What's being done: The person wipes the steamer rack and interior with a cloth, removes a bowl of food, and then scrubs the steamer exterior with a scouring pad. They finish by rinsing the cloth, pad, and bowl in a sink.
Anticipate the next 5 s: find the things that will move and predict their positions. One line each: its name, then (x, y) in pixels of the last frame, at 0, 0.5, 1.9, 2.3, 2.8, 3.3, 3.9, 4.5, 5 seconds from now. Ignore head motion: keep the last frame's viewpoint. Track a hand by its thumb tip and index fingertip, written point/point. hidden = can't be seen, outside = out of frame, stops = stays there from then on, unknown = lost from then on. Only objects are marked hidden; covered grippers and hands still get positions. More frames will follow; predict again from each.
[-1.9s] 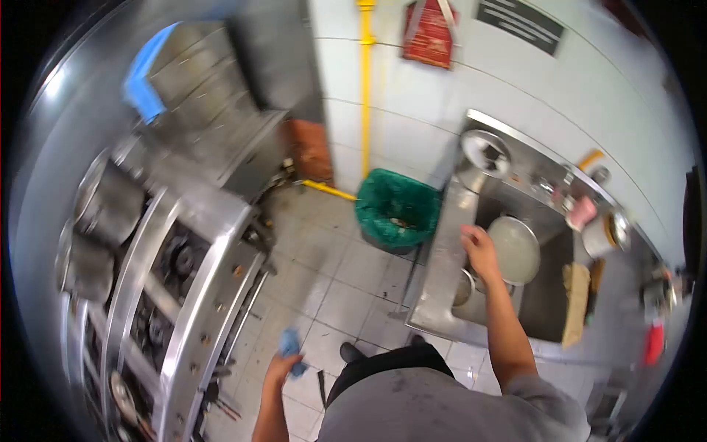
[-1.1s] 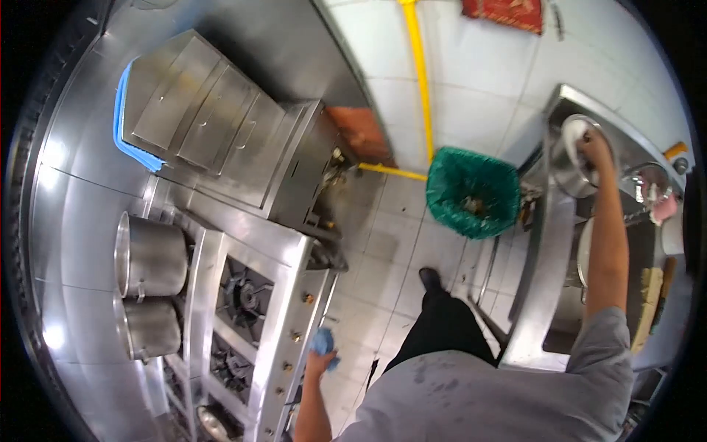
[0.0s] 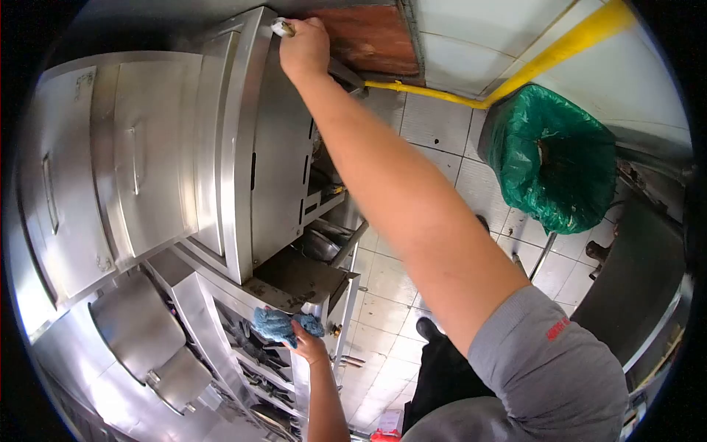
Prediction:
dark scouring pad: (283, 28) (285, 32) (275, 41) (277, 38) (276, 49) (272, 74) (271, 67) (261, 135) (262, 124)
left hand: (295, 322)/(282, 315) (302, 329)/(292, 322) (304, 333)/(290, 322) (305, 335)/(293, 323) (305, 335)/(293, 321) (304, 334)/(292, 321) (304, 330)/(292, 318) (308, 320)/(285, 316) (307, 317)/(282, 315)
right hand: (286, 39)/(283, 27) (273, 41)/(277, 36) (283, 49)/(278, 39) (279, 60)/(276, 43) (281, 66)/(276, 50) (273, 81)/(269, 65) (275, 87)/(271, 67) (265, 146)/(257, 126) (263, 148)/(257, 125)

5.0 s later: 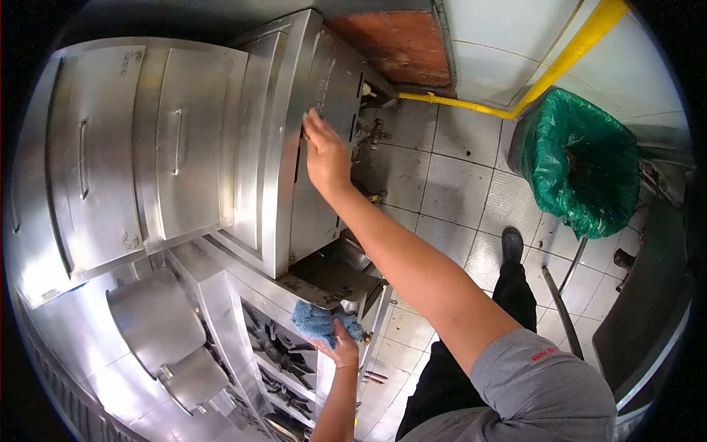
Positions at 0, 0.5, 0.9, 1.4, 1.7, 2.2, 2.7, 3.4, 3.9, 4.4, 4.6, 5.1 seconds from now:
dark scouring pad: (310, 117) (307, 154) (307, 148) (301, 210) (305, 215) (305, 200) (303, 212) (303, 224) (303, 202) (299, 239) (311, 148) (316, 101)
right hand: (310, 142)/(305, 118) (313, 163)/(305, 140) (309, 157)/(302, 136) (308, 220)/(299, 200) (305, 223)/(301, 200) (298, 199)/(301, 194) (297, 205)/(297, 202) (295, 222)/(299, 216) (295, 208)/(299, 201) (295, 229)/(297, 225) (301, 144)/(305, 141) (309, 94)/(312, 89)

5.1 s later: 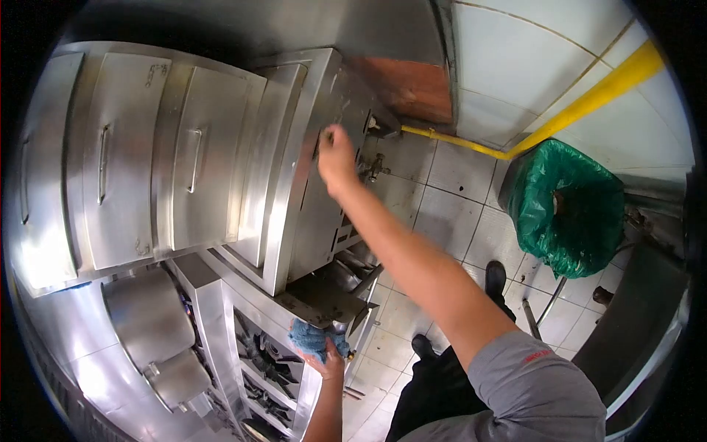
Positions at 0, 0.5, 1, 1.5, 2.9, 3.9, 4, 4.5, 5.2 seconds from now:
blue cloth: (316, 340) (317, 341) (317, 340) (317, 340) (393, 368) (339, 210) (327, 203) (355, 96) (316, 237)
dark scouring pad: (327, 138) (338, 100) (340, 104) (325, 152) (410, 348) (293, 341) stops
left hand: (327, 335)/(300, 327) (331, 336)/(302, 325) (330, 335)/(300, 326) (331, 336)/(301, 325) (400, 381)/(397, 364) (316, 343)/(308, 333) stops
right hand: (322, 131)/(324, 126) (334, 93)/(335, 90) (336, 101)/(342, 97) (326, 143)/(331, 137) (407, 359)/(407, 352) (333, 216)/(348, 191) (304, 214)/(316, 185) (336, 114)/(344, 95) (304, 260)/(305, 249)

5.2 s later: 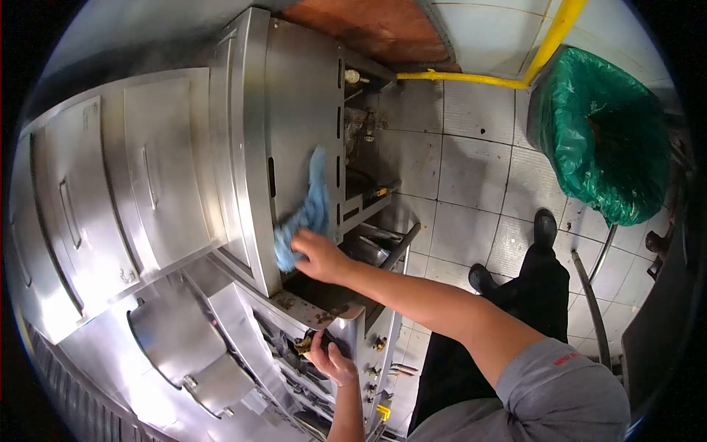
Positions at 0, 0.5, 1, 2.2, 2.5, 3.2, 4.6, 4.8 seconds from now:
blue cloth: (304, 221) (323, 230) (310, 81) (531, 432) outside hidden hidden hidden
dark scouring pad: (308, 343) (309, 342) (312, 341) (317, 321) (481, 388) hidden hidden hidden
left hand: (330, 343)/(320, 330) (332, 342)/(321, 329) (331, 342)/(322, 330) (334, 359)/(332, 353) (470, 425)/(480, 425) unknown
right hand: (296, 250)/(293, 238) (325, 235)/(320, 217) (304, 104)/(317, 82) (524, 438)/(532, 419) outside unknown

